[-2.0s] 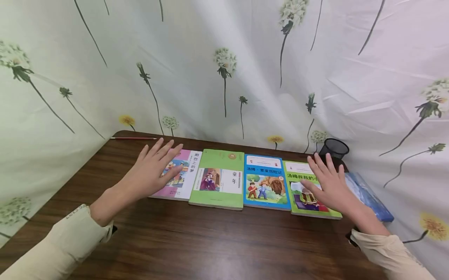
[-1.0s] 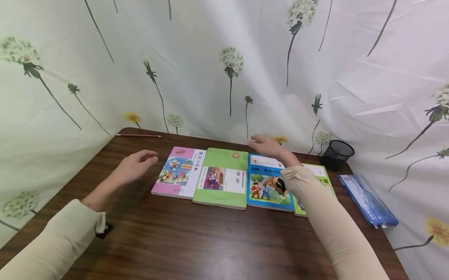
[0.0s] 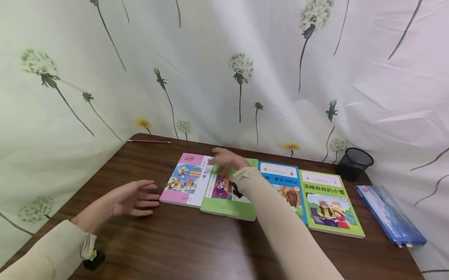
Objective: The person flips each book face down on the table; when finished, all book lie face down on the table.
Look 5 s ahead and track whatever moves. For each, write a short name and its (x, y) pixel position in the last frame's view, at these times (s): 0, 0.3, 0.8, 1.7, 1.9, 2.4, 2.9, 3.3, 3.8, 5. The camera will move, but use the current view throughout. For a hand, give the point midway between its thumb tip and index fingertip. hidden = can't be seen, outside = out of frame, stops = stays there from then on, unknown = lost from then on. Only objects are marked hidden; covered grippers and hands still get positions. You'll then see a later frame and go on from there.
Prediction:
left hand: (146, 184) (144, 186) (146, 186) (159, 189) (162, 190) (155, 184) (158, 180) (165, 179) (167, 179) (175, 178)
right hand: (202, 156) (197, 160) (199, 161) (201, 160) (201, 160) (199, 159) (185, 151) (178, 144) (178, 140) (187, 136)

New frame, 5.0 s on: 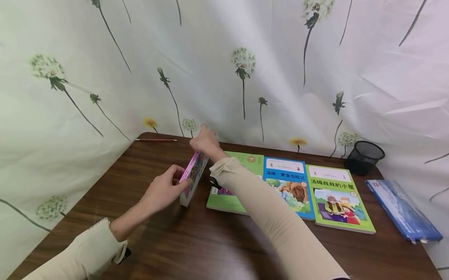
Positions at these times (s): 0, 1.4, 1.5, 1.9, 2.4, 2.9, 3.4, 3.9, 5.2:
left hand: (180, 176) (162, 177) (160, 177) stops
right hand: (191, 134) (203, 136) (203, 139) (204, 144) (204, 147) stops

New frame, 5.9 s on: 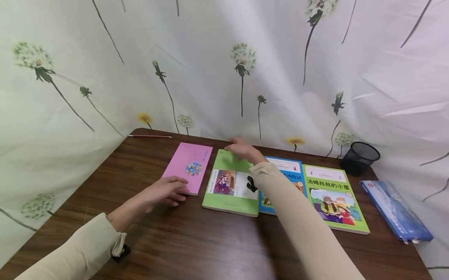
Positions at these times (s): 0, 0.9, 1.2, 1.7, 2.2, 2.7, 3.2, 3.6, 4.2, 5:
thick light green book: (234, 182) (234, 182) (234, 182) (234, 182) (234, 182) (233, 181) (233, 179) (231, 178) (231, 176) (226, 173)
left hand: (177, 183) (192, 191) (191, 192) (191, 193) (193, 192) (194, 192) (197, 191) (200, 188) (200, 186) (195, 178)
right hand: (218, 144) (245, 157) (245, 157) (244, 157) (245, 157) (245, 156) (246, 156) (246, 156) (246, 155) (239, 154)

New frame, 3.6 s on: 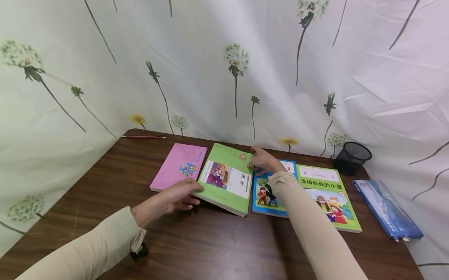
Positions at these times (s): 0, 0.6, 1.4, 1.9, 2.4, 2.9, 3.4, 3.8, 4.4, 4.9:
thick light green book: (225, 178) (225, 177) (220, 173) (216, 171) (220, 170) (220, 173) (221, 172) (224, 174) (228, 172) (234, 171)
left hand: (194, 189) (193, 187) (188, 179) (184, 170) (188, 170) (190, 165) (194, 164) (200, 167) (211, 172) (216, 181)
right hand: (240, 156) (241, 156) (234, 154) (230, 151) (219, 136) (206, 127) (208, 123) (215, 126) (226, 122) (239, 127)

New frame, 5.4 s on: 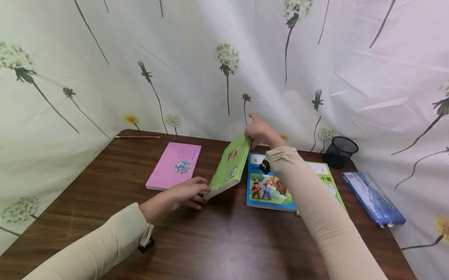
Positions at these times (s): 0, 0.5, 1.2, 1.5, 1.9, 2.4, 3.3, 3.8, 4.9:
thick light green book: (230, 165) (227, 162) (226, 164) (224, 166) (223, 172) (221, 174) stops
left hand: (201, 184) (194, 178) (190, 174) (186, 172) (186, 176) (185, 177) (187, 182) (188, 184) (188, 180)
right hand: (239, 125) (240, 127) (240, 136) (239, 140) (235, 143) (233, 146) stops

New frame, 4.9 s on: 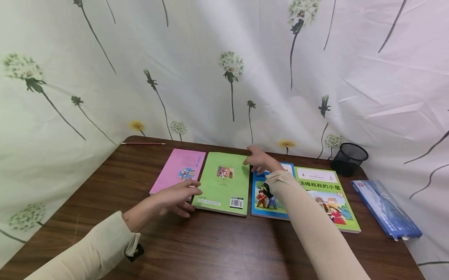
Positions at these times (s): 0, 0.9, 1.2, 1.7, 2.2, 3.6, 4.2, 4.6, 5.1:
left hand: (192, 187) (191, 186) (191, 186) (191, 186) (191, 186) (240, 197) (249, 201) (247, 200) (246, 198)
right hand: (236, 154) (233, 155) (234, 155) (234, 155) (234, 154) (272, 160) (278, 162) stops

